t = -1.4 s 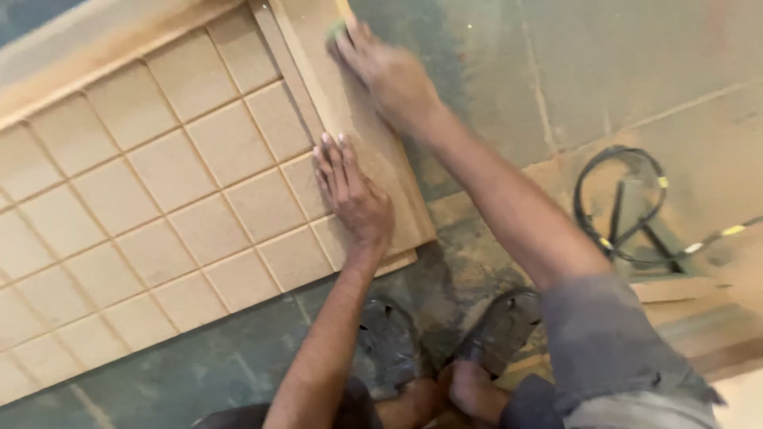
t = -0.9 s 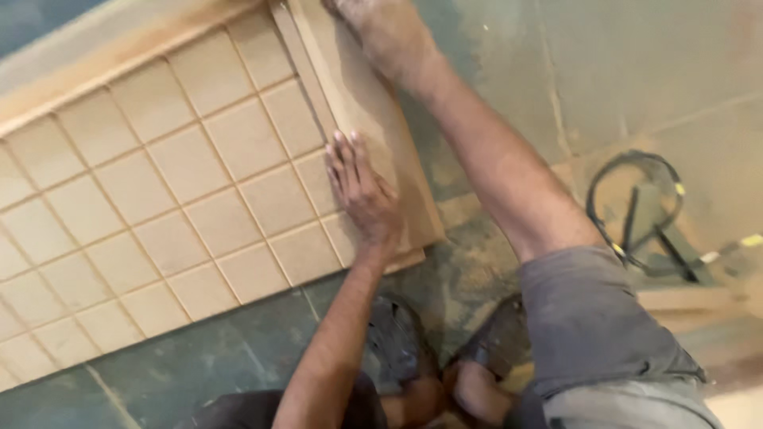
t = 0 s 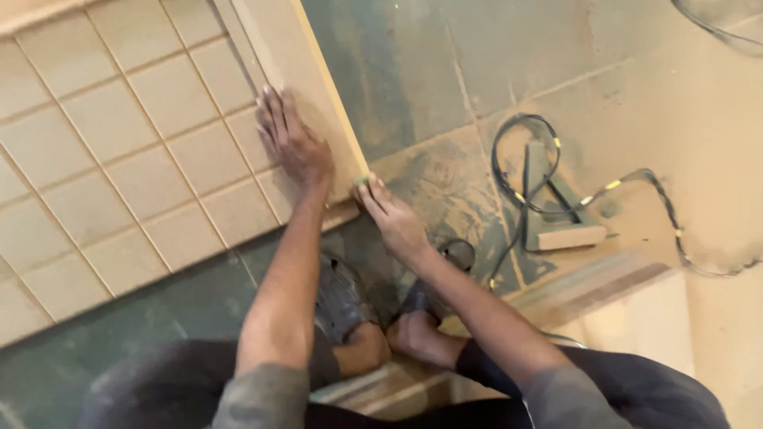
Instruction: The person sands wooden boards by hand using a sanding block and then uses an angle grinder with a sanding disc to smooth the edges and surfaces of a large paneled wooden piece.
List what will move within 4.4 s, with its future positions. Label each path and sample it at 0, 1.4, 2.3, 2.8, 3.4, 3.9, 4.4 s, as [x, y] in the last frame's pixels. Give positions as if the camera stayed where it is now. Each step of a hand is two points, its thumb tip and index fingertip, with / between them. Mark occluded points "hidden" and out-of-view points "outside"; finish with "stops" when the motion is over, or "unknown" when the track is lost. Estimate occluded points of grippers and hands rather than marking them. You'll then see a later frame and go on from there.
green-backed folded sandpaper: [364, 188] [403, 175] [369, 153] outside [306, 4] [401, 231] [457, 234]
narrow flat wooden board: [300, 79] [317, 91] [303, 65] [307, 66] [313, 74] [317, 84] [304, 126]
left hand: [300, 123]/[285, 88] [342, 144]/[315, 120] [325, 109]/[301, 76] [329, 116]/[310, 85] [331, 121]/[314, 89] [323, 132]/[304, 83] [318, 164]/[332, 155]
right hand: [383, 212]/[364, 184] [409, 186]/[405, 167] [368, 163]/[367, 137] outside [321, 24]/outside [416, 247]/[406, 226] [468, 234]/[465, 216]

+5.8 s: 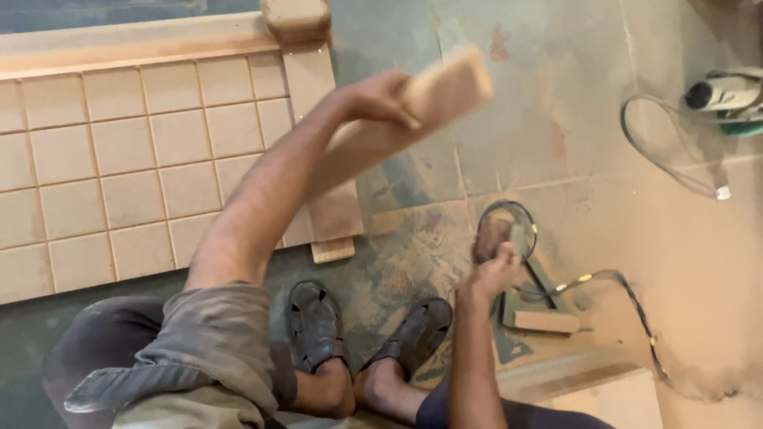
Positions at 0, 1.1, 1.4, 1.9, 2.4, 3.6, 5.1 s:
green-backed folded sandpaper: [492, 237] [382, 216] [359, 204] [355, 167] [354, 154] [365, 192] [340, 94]
narrow flat wooden board: [387, 129] [326, 120] [330, 124] [331, 128] [332, 125] [335, 126] [338, 127]
left hand: [415, 131]/[422, 102] [347, 141]/[318, 108] [336, 136]/[317, 111] [332, 130]/[318, 105] [328, 128]/[319, 103] [332, 138]/[311, 114] [330, 144]/[317, 120]
right hand: [510, 241]/[502, 237] [382, 213]/[382, 198] [364, 225]/[356, 199] [365, 191]/[355, 163] [363, 176]/[355, 148] [373, 208]/[360, 184] [351, 107]/[338, 92]

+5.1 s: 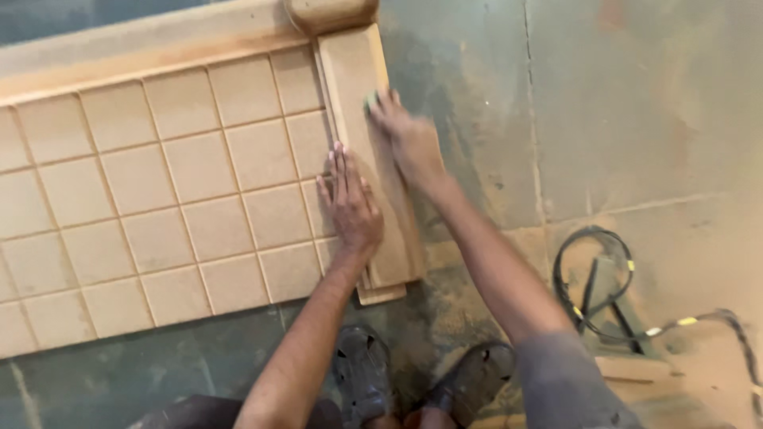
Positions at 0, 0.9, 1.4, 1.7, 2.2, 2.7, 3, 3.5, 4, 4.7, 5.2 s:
green-backed folded sandpaper: [376, 107] [400, 259] [378, 182] [385, 222] [391, 244] [361, 64] [382, 155] [395, 226] [365, 51] [377, 166] [375, 169]
narrow flat wooden board: [373, 157] [369, 151] [362, 155] [360, 150] [364, 146] [373, 154] [371, 140] [371, 144] [378, 151] [371, 151] [368, 159]
left hand: [363, 181]/[345, 149] [355, 174]/[343, 142] [345, 168]/[337, 138] [343, 168]/[334, 136] [347, 171]/[338, 139] [355, 171]/[346, 143] [360, 167]/[347, 135] [360, 168]/[351, 138] [360, 171]/[352, 142] [348, 161]/[340, 132] [345, 157]/[334, 129]
right hand: [391, 126]/[373, 103] [414, 283]/[393, 256] [393, 200]/[376, 178] [412, 252]/[383, 222] [410, 259]/[385, 238] [371, 71]/[364, 61] [392, 172]/[376, 149] [417, 238]/[390, 222] [382, 67]/[362, 52] [392, 181]/[378, 161] [394, 184]/[372, 169]

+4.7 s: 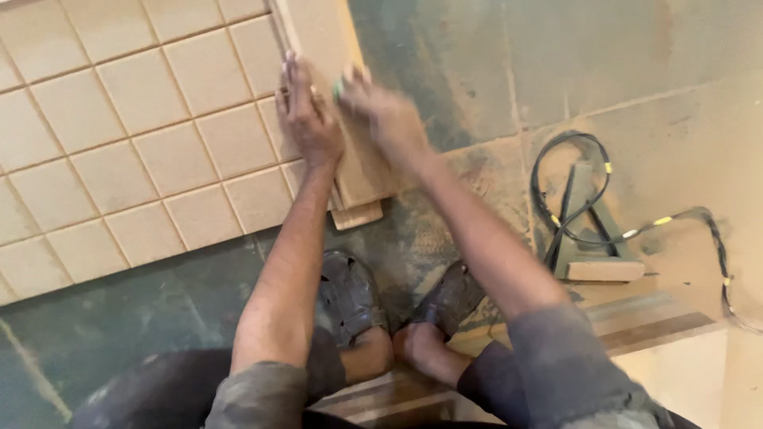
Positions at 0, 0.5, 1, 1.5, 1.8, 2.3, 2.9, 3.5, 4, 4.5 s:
green-backed folded sandpaper: [345, 89] [344, 95] [352, 54] [354, 69] outside [390, 160] [393, 234] [462, 212] [431, 223] [452, 204]
narrow flat wooden board: [336, 74] [335, 85] [352, 86] [344, 77] [336, 66] [337, 69] [345, 102] [354, 136] [354, 136] [358, 128]
left hand: [315, 90]/[301, 58] [311, 87]/[294, 56] [342, 107]/[323, 77] [339, 103]/[319, 74] [332, 98]/[312, 68] [331, 93]/[310, 60] [331, 100]/[304, 63] [416, 256]/[415, 236] [417, 214]/[420, 213] [366, 173]/[356, 168]
right hand: [364, 105]/[345, 84] [367, 110]/[341, 95] [370, 72]/[348, 54] [374, 91]/[355, 58] outside [396, 170]/[390, 148] [403, 243]/[399, 226] [469, 212]/[476, 201] [417, 249]/[445, 210] [441, 211]/[451, 203]

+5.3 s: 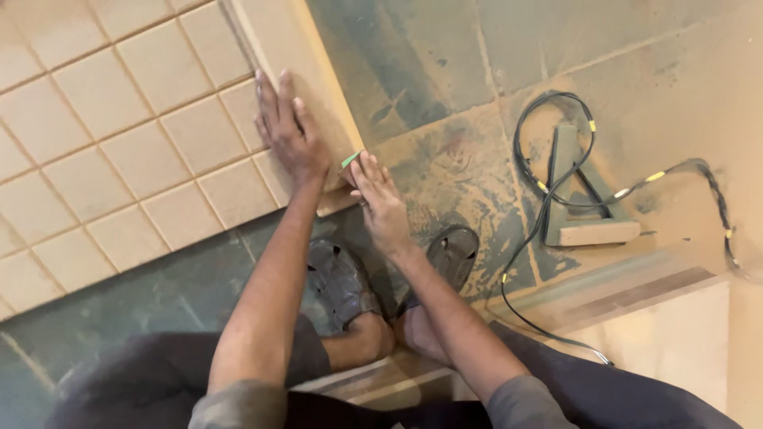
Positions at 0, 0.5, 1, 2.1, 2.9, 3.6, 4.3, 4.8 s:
green-backed folded sandpaper: [353, 168] [356, 153] [315, 61] outside outside outside outside outside
narrow flat wooden board: [300, 74] [297, 68] [288, 54] [285, 27] [289, 49] [291, 44] [298, 46] [284, 46]
left hand: [299, 101]/[283, 71] [306, 102]/[286, 70] [299, 101]/[265, 74] [316, 109]/[281, 77] [309, 118]/[278, 82] [310, 117]/[280, 80] [312, 110]/[280, 78] [308, 105]/[271, 82]
right hand: [361, 193]/[356, 162] [359, 158]/[357, 132] [321, 90]/[323, 43] [219, 15]/outside [250, 33]/outside [264, 54]/outside outside outside

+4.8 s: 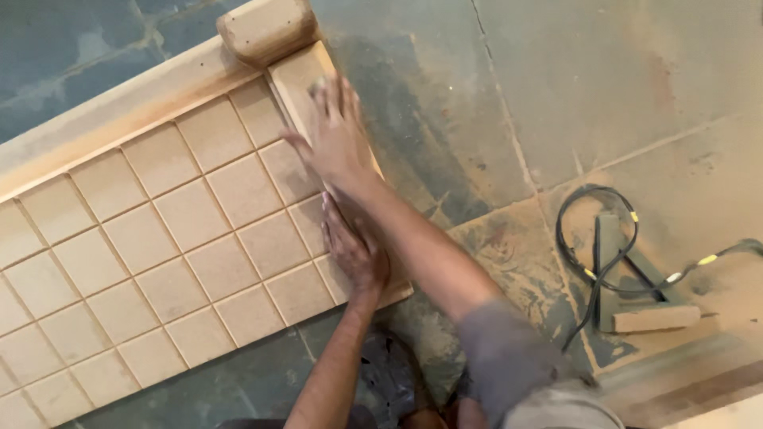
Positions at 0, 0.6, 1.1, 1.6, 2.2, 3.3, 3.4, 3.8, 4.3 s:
green-backed folded sandpaper: [321, 92] [340, 132] [373, 181] [396, 237] [410, 262] [418, 232] [410, 200] [404, 211] [396, 198]
narrow flat wooden board: [342, 173] [342, 163] [350, 164] [352, 163] [356, 179] [357, 172] [359, 173] [358, 175] [355, 168]
left hand: [358, 215]/[327, 197] [345, 217]/[330, 198] [342, 217]/[333, 194] [343, 211]/[334, 188] [342, 211]/[328, 190] [358, 203]/[329, 184] stops
right hand: [281, 129]/[324, 78] [319, 181]/[347, 125] [368, 229]/[374, 180] [390, 276]/[399, 227] [409, 290]/[413, 255] [396, 230]/[418, 227] [391, 200]/[412, 198] [385, 213]/[411, 210] [378, 206]/[398, 196]

